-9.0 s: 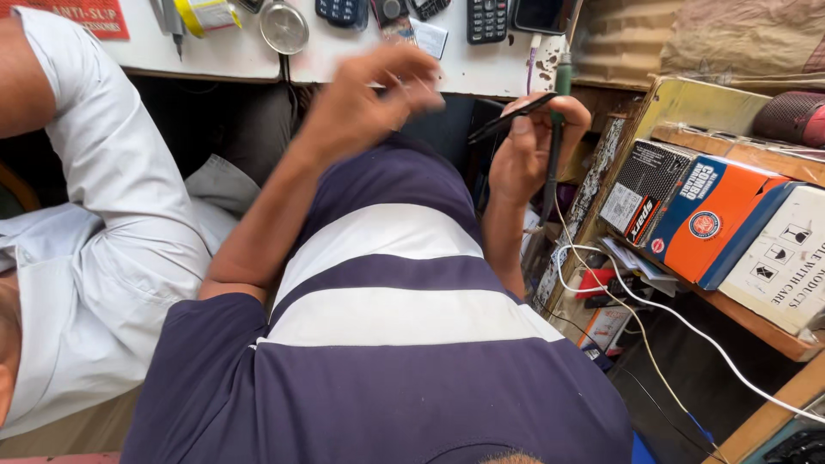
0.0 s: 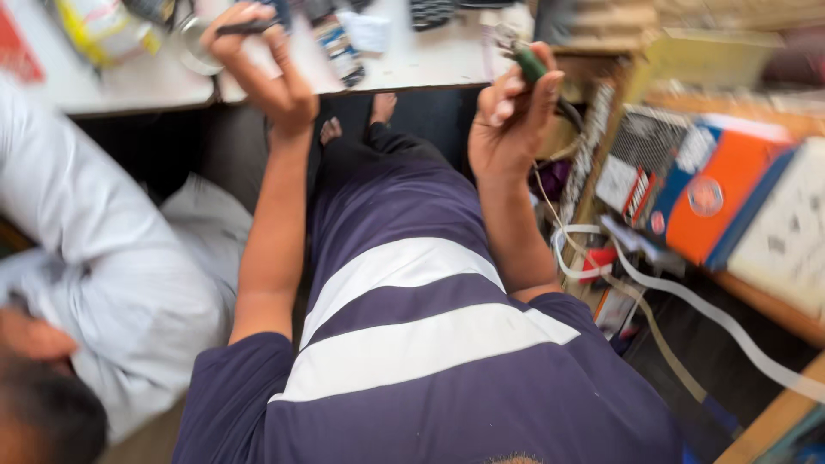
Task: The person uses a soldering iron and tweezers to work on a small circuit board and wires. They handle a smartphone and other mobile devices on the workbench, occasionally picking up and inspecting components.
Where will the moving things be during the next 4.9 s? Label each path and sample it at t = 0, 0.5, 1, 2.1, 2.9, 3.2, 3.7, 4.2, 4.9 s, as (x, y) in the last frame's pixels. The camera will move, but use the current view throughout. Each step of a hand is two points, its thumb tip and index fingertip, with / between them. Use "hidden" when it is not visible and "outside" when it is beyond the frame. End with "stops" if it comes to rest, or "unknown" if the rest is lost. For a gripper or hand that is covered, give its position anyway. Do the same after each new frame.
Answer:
green-handled soldering iron: (532, 68) (642, 271) hidden hidden hidden hidden hidden hidden hidden
black tweezers: (246, 27) outside hidden outside (266, 63) (240, 4) hidden hidden (230, 5)
small phone circuit board: (336, 48) (336, 48) (336, 48) (336, 48) (336, 48) (336, 48) (336, 48) (336, 48) (346, 30)
left hand: (272, 34)/(259, 26) (201, 10)/outside unknown
right hand: (559, 82)/(537, 46) (645, 294)/(653, 287) outside (605, 204)/(611, 193) (425, 78)/(414, 61) (368, 73)/(364, 23) (342, 68)/(354, 7) (349, 58)/(368, 2) (339, 54)/outside

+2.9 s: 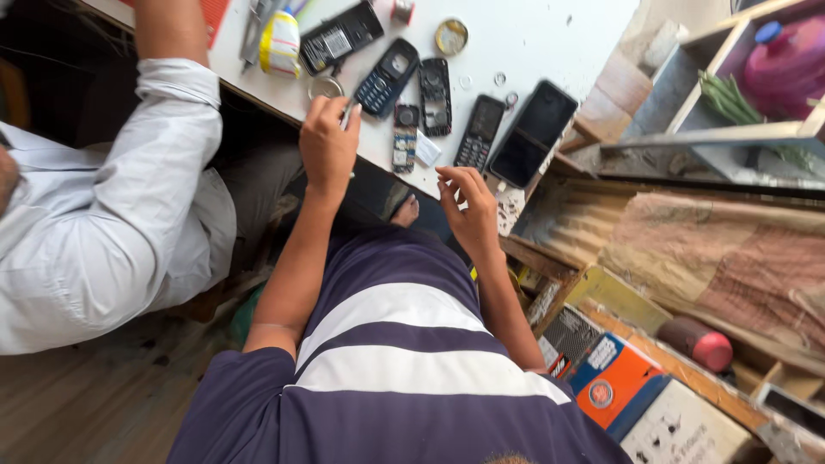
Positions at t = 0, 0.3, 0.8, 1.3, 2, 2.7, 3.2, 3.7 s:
black tweezers: (347, 115) (355, 77) hidden hidden (351, 73) stops
small phone circuit board: (405, 139) (405, 139) (405, 139) (405, 139) (407, 131) (419, 130) (386, 126) (392, 143)
left hand: (358, 106)/(346, 101) (358, 94)/(345, 90) (360, 94)/(346, 84) (380, 116)/(376, 119) (385, 130)/(382, 135) (389, 135)/(391, 141) (375, 119)/(394, 106) (402, 154)/(408, 103)
right hand: (442, 185)/(441, 170) (407, 160)/(423, 131) (390, 149)/(421, 121) (399, 146)/(431, 124) (394, 141)/(422, 111) (405, 139)/(435, 106) (385, 139)/(408, 98) (400, 135)/(405, 110)

